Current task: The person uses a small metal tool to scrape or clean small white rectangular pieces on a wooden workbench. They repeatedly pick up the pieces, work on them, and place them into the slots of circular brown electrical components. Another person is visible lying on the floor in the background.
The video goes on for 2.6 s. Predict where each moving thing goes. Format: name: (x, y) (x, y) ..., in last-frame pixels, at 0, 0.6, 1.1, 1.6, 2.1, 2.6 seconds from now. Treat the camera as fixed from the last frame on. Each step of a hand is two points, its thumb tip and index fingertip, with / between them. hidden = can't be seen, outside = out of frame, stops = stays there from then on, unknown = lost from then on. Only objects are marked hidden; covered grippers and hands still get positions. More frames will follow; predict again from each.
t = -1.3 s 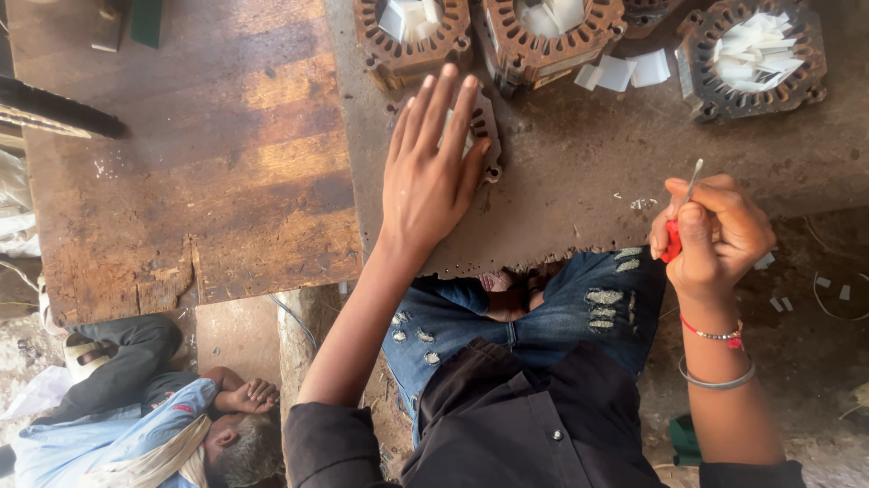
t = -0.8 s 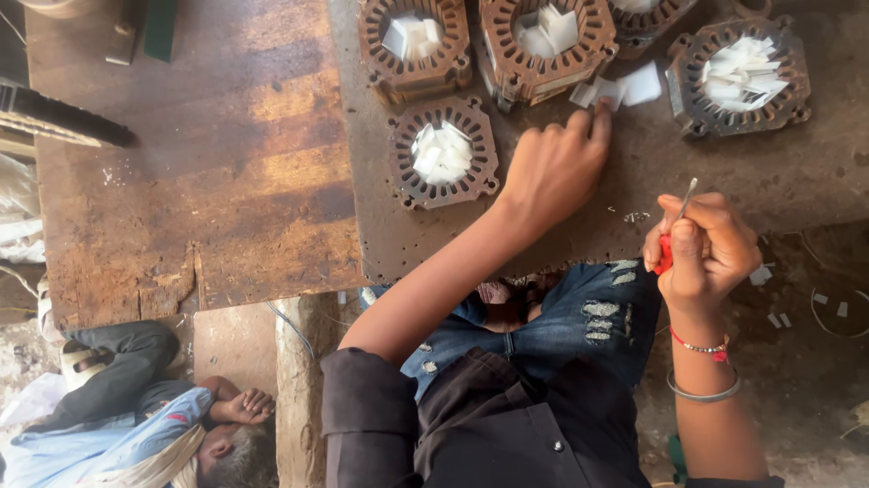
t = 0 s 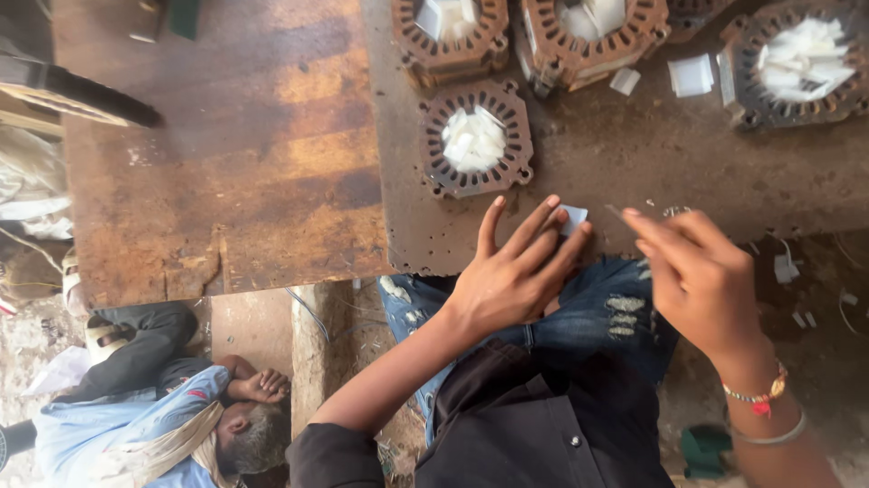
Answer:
red-handled screwdriver: (627, 220) (592, 217) (592, 233) (593, 251) (578, 232) hidden
small white rectangular piece: (573, 218) (569, 203) (565, 214) (559, 231) (555, 216) (556, 248)
left hand: (557, 280)/(584, 223) (564, 264)/(575, 213) (552, 253)/(572, 226) (547, 286)/(568, 242) (552, 269)/(557, 223) (545, 293)/(553, 247)
right hand: (648, 239)/(630, 211) (628, 246)/(604, 213) (613, 326)/(578, 308) (636, 280)/(608, 250) (618, 258)/(590, 231) (627, 243)/(596, 241)

